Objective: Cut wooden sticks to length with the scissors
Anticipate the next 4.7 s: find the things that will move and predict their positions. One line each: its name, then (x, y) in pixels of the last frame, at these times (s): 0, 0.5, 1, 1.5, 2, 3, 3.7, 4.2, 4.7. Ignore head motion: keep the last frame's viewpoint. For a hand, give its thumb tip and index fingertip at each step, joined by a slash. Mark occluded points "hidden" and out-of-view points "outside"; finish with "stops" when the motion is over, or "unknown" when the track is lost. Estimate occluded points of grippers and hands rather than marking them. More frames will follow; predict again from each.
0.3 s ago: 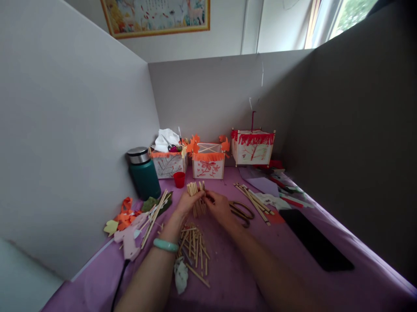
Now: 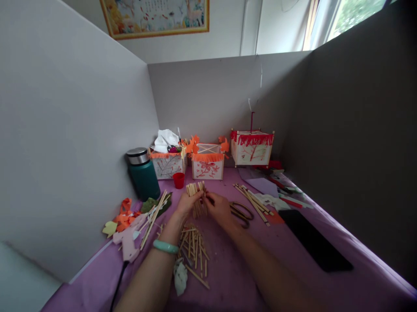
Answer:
bundle of wooden sticks: (196, 196) (197, 196) (195, 195) (194, 200) (186, 197) (191, 197) (201, 198) (202, 200) (202, 202)
wooden stick: (215, 219) (215, 219) (215, 219) (215, 219) (215, 219) (215, 208) hidden hidden hidden
left hand: (206, 191)/(204, 189) (207, 191)/(206, 190) (205, 189)/(202, 188) (200, 187)/(198, 187) (189, 186)/(190, 183) (196, 184)/(194, 184) (211, 195)/(209, 192) (211, 195)/(212, 193) (213, 200)/(212, 197)
right hand: (204, 197)/(201, 199) (206, 197)/(203, 199) (210, 197)/(210, 200) (200, 204)/(200, 211) (266, 187)/(241, 186) (219, 209)/(216, 209) (210, 210)/(208, 209) (209, 211)/(203, 211) (217, 202)/(214, 202)

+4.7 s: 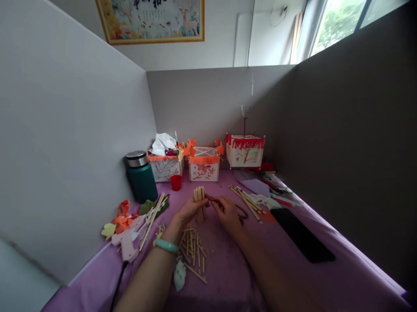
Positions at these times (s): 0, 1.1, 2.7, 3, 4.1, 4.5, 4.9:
bundle of wooden sticks: (199, 202) (200, 201) (199, 194) (190, 188) (209, 206) stops
left hand: (210, 200)/(209, 198) (210, 203)/(210, 202) (208, 194)/(209, 197) (200, 188)/(201, 194) (210, 197)/(216, 207) (213, 200)/(214, 212) (214, 200)/(213, 211)
right hand: (213, 202)/(211, 202) (216, 201)/(212, 201) (199, 213)/(202, 221) (214, 199)/(212, 207) (207, 189)/(203, 194) (205, 190)/(202, 194) (205, 191)/(207, 197)

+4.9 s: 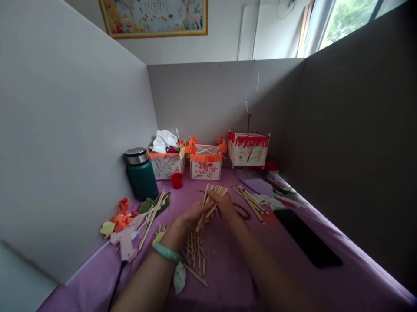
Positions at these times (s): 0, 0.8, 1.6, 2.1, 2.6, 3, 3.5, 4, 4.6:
metal scissors: (240, 211) (240, 211) (240, 211) (240, 211) (240, 211) (223, 206) (228, 190) (218, 200) (219, 199)
bundle of wooden sticks: (210, 205) (210, 207) (198, 195) (198, 194) (197, 193) (188, 191) stops
wooden stick: hidden hidden (225, 191) (210, 200) (202, 206) (192, 202) (190, 202) stops
left hand: (216, 200)/(214, 211) (217, 209)/(214, 210) (206, 199)/(201, 199) (211, 192)/(203, 201) (211, 195)/(213, 190) (200, 192)/(203, 185) (199, 191)/(202, 184) (201, 190)/(197, 189) (200, 191)/(199, 187)
right hand: (207, 190)/(208, 197) (217, 193)/(217, 191) (237, 177)/(240, 177) (221, 182)/(223, 182) (213, 185)/(213, 186) (230, 211)/(231, 210) (227, 199)/(224, 190) (218, 212)/(217, 199) (218, 210)/(217, 200)

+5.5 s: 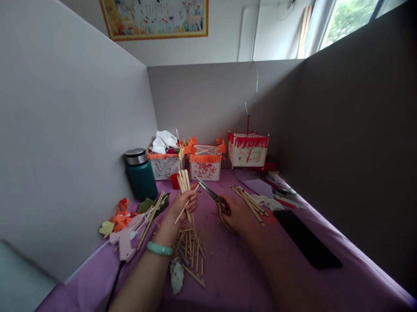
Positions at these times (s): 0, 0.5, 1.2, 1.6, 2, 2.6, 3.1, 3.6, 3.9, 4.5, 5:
metal scissors: (218, 200) (218, 201) (217, 205) (220, 206) (223, 213) (223, 213) (223, 213) (223, 213) (223, 213) (223, 213) (221, 208)
bundle of wooden sticks: (185, 189) (185, 188) (189, 190) (196, 193) (202, 196) (203, 199) (203, 199) (205, 200) (207, 202) (196, 193) (188, 191)
wooden stick: (187, 204) (187, 203) (195, 193) hidden hidden hidden hidden hidden hidden hidden hidden
wooden stick: hidden hidden hidden hidden hidden hidden hidden hidden (231, 186) (202, 207) (193, 200)
left hand: (198, 192)/(198, 187) (198, 192)/(200, 188) (202, 187)/(194, 186) (205, 189)/(205, 194) (210, 196)/(211, 198) (211, 198)/(211, 203) (213, 198)/(213, 199) (214, 201)/(213, 203) (215, 208)/(214, 211) (209, 196)/(211, 194) (199, 189)/(200, 188)
right hand: (217, 208)/(218, 199) (215, 210)/(216, 200) (224, 212)/(221, 205) (225, 213)/(223, 207) (218, 192)/(214, 189) (210, 189)/(208, 187) (211, 190)/(211, 186) (213, 188)/(213, 191) (241, 177)/(241, 180) (210, 188)/(214, 184) (221, 206)/(225, 209)

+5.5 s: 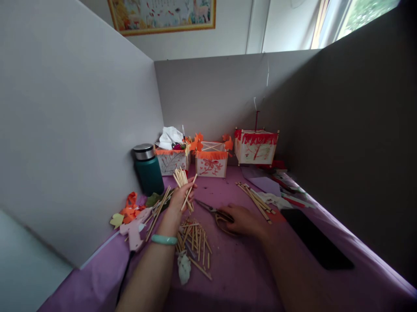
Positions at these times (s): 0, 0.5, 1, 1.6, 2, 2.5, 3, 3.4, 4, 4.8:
metal scissors: (216, 213) (219, 206) (226, 190) (221, 194) (222, 197) stops
bundle of wooden sticks: (183, 185) (180, 184) (188, 185) (190, 186) (192, 186) (190, 186) (189, 187) (188, 185) stops
wooden stick: (189, 192) (186, 192) (193, 197) (193, 203) (193, 203) (190, 202) stops
left hand: (194, 183)/(194, 179) (193, 181)/(192, 178) (202, 184)/(203, 179) (204, 186)/(203, 182) (205, 186)/(203, 185) (203, 187)/(200, 187) (202, 188)/(204, 183) (203, 186)/(199, 186) (201, 187)/(203, 183) (200, 186)/(201, 182)
right hand: (225, 221)/(218, 213) (223, 211)/(217, 207) (222, 205)/(223, 187) (218, 204)/(221, 193) (217, 206)/(222, 195) (218, 205)/(220, 197) (216, 205)/(219, 201) (216, 206)/(220, 197) (221, 204)/(219, 201) (219, 205)/(219, 202)

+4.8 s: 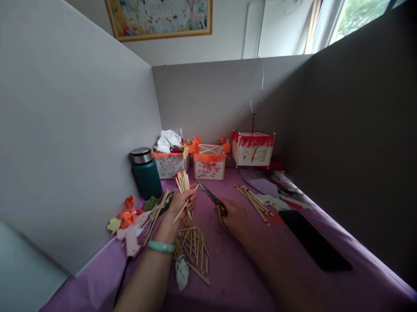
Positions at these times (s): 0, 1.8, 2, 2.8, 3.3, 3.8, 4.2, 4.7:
metal scissors: (217, 202) (248, 191) (240, 192) (220, 197) stops
bundle of wooden sticks: (184, 189) (192, 192) (201, 196) (190, 191) stops
wooden stick: (186, 204) (222, 188) (212, 208) (194, 202) (193, 202) stops
left hand: (198, 189)/(198, 185) (203, 192)/(204, 188) (211, 200)/(214, 201) (202, 192)/(202, 187) stops
right hand: (217, 208)/(217, 205) (239, 192)/(239, 190) (234, 195)/(231, 191) (223, 205)/(221, 197) (222, 204)/(220, 199) (222, 204)/(219, 198) (222, 205)/(219, 199) (221, 205)/(219, 203)

